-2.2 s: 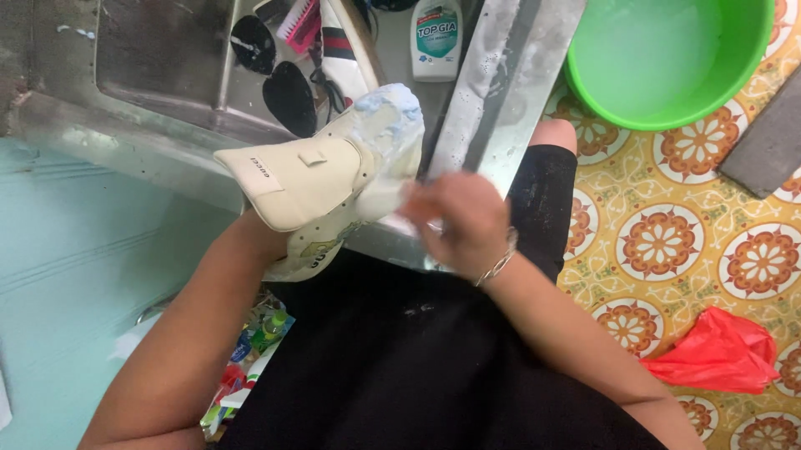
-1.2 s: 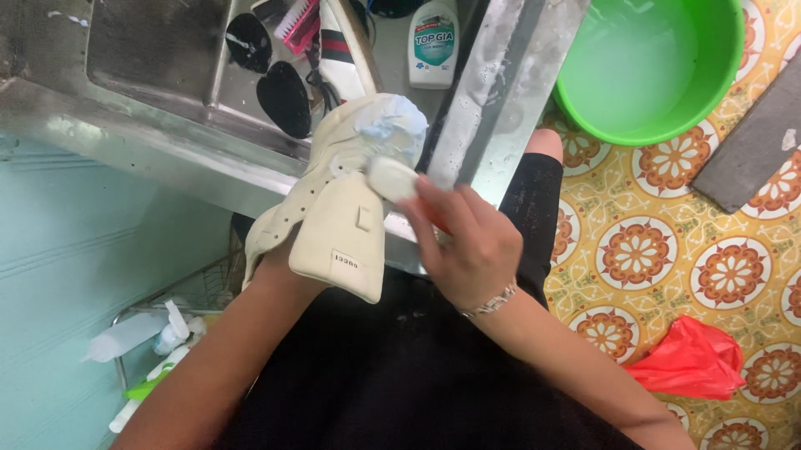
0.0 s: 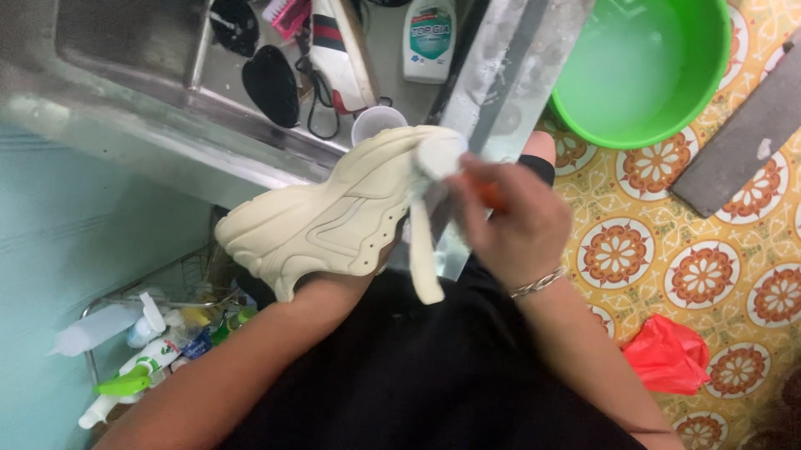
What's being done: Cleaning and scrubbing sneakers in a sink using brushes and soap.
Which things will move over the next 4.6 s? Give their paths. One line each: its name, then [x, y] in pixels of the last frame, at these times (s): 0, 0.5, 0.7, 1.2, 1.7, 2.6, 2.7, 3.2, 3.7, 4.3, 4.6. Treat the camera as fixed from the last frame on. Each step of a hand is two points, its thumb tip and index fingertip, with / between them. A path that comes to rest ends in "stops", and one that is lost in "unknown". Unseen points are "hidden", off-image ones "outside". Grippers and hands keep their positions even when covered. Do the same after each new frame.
cream Gucci chunky sneaker: [335, 210] [347, 210] [353, 209] [361, 203] [349, 187] [31, 90] [33, 88] [7, 96] outside stops
white brush with orange grip: [466, 175] [311, 258] [309, 249] [178, 361] [42, 388] [404, 244] [373, 224] hidden hidden outside outside
white striped sneaker with tan sole: [340, 50] [340, 50] [340, 50] [340, 50] [340, 50] [340, 50] [340, 50] [340, 50] [347, 52] [402, 58] [408, 57]
left hand: [396, 230]/[389, 203] [390, 227]/[386, 212] [389, 226]/[384, 211] [392, 221]/[382, 203] [387, 193]/[383, 181] [35, 86]/[5, 35] [27, 79]/outside outside [320, 92]/[311, 79] [412, 107]/[393, 91] [394, 86]/[398, 80]
right hand: [446, 182]/[463, 170] [390, 223]/[398, 209] [442, 179]/[455, 176] [379, 247]/[373, 228] [395, 203]/[388, 191] [505, 186]/[519, 162] [486, 185]/[503, 154] [380, 150]/[383, 147] [389, 128]/[400, 117] [385, 15]/outside [405, 35]/[417, 28]

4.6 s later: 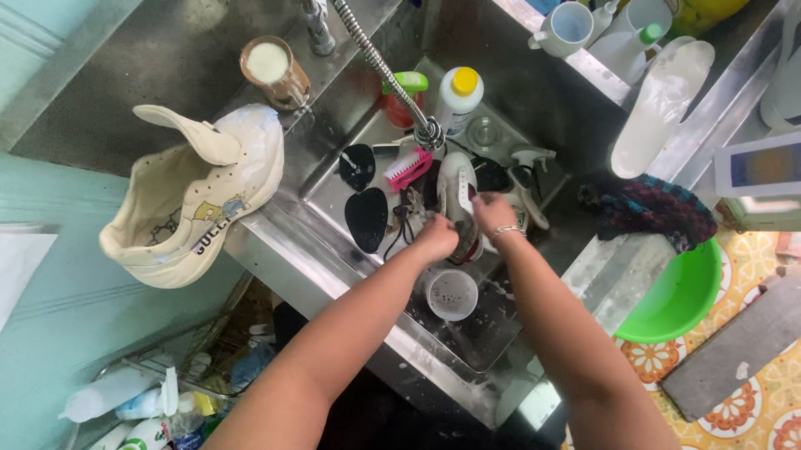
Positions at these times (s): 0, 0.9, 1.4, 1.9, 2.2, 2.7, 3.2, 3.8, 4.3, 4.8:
white striped sneaker with tan sole: [458, 206] [339, 264] [318, 261] [334, 268] [336, 266] [329, 266] [368, 308] [496, 360] [498, 362] [490, 366]
pink scrub brush: [408, 167] [396, 163] [399, 183] [304, 142] [265, 55] [260, 48] [492, 305] [557, 421] [608, 358] [592, 380]
left hand: [452, 234]/[454, 227] [303, 301]/[304, 281] [288, 295]/[297, 272] [345, 313]/[316, 280] [345, 310]/[320, 276] [340, 307]/[314, 268] [363, 344]/[335, 295] [459, 388]/[447, 342] stops
right hand: [472, 202]/[480, 197] [400, 200]/[399, 178] [409, 205]/[423, 171] [353, 157]/[359, 103] [312, 69]/[300, 23] [278, 51]/[304, 36] [508, 271]/[502, 226] [510, 370]/[528, 341] [541, 320]/[561, 317] [520, 336]/[536, 329]

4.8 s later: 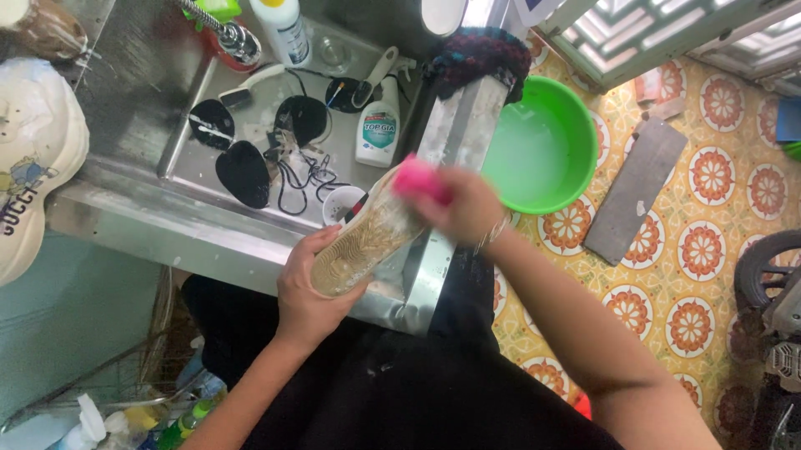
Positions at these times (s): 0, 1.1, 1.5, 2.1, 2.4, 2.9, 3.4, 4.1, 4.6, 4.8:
white striped sneaker with tan sole: [369, 233] [369, 233] [372, 226] [371, 225] [371, 221] [372, 217] stops
pink scrub brush: [422, 183] [408, 171] [372, 222] [402, 215] [402, 223] [447, 187] [419, 212] [393, 229] [404, 209] [382, 238]
right hand: [401, 206]/[417, 198] [400, 189]/[414, 180] [377, 224]/[380, 197] [408, 217]/[419, 201] [404, 224]/[419, 206] [420, 212]/[441, 208] [398, 234]/[418, 231] [392, 240]/[406, 232] [383, 242]/[401, 230] [368, 266]/[385, 250]

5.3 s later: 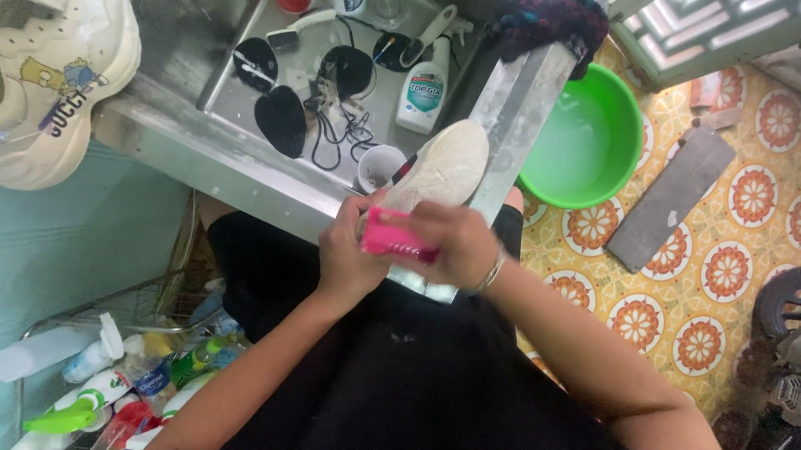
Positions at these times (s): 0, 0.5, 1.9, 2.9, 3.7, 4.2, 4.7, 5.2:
pink scrub brush: [398, 236] [396, 238] [401, 237] [432, 186] [439, 221] [395, 259] [430, 234] [430, 234]
right hand: [402, 244]/[407, 219] [408, 242]/[413, 218] [406, 240]/[403, 208] [414, 222]/[425, 205] [411, 252]/[423, 228] [394, 268]/[401, 236] [411, 249]/[415, 231] [423, 240]/[435, 229]

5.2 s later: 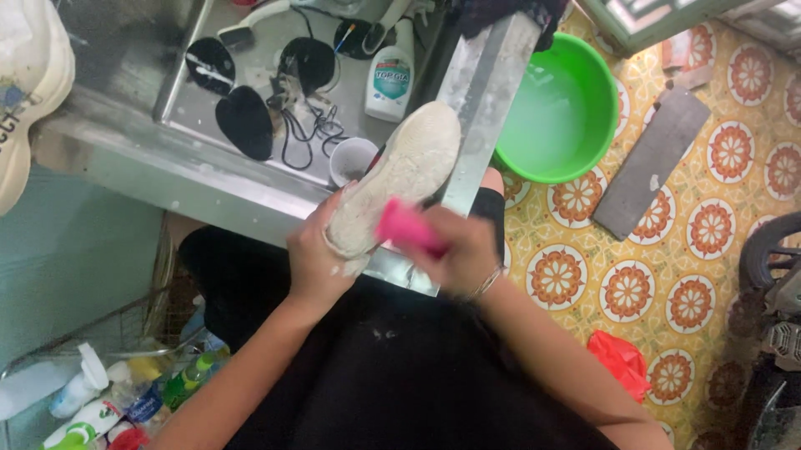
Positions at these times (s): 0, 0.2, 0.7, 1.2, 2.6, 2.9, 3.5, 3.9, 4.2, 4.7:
pink scrub brush: [411, 228] [425, 198] [463, 149] [422, 185] [437, 119] [442, 114] [465, 97] [414, 175] [421, 181] [448, 142]
right hand: [403, 235]/[415, 222] [422, 205]/[438, 198] [431, 175]/[459, 180] [416, 198]/[427, 181] [427, 140]/[437, 129] [429, 139]/[448, 132] [438, 135]/[456, 124] [422, 177]/[433, 155] [425, 183]/[433, 160] [426, 163]/[443, 157]

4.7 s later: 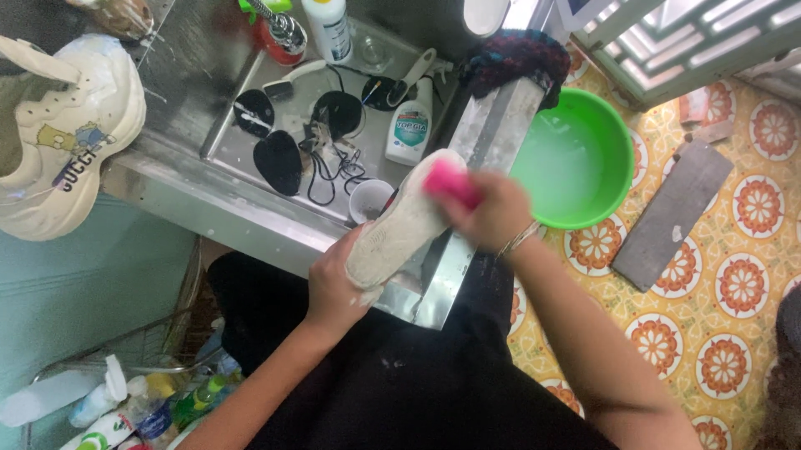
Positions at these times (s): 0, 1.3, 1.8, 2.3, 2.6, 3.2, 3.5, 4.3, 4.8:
pink scrub brush: [452, 185] [391, 261] [402, 244] [409, 225] [407, 246] [381, 270] [379, 261] [373, 272] [449, 216]
right hand: [432, 202]/[448, 198] [393, 266]/[403, 244] [405, 256]/[411, 235] [406, 250]/[410, 226] [412, 256]/[420, 236] [390, 282]/[387, 257] [385, 280]/[384, 254] [378, 290]/[360, 267] [424, 238]/[443, 236]

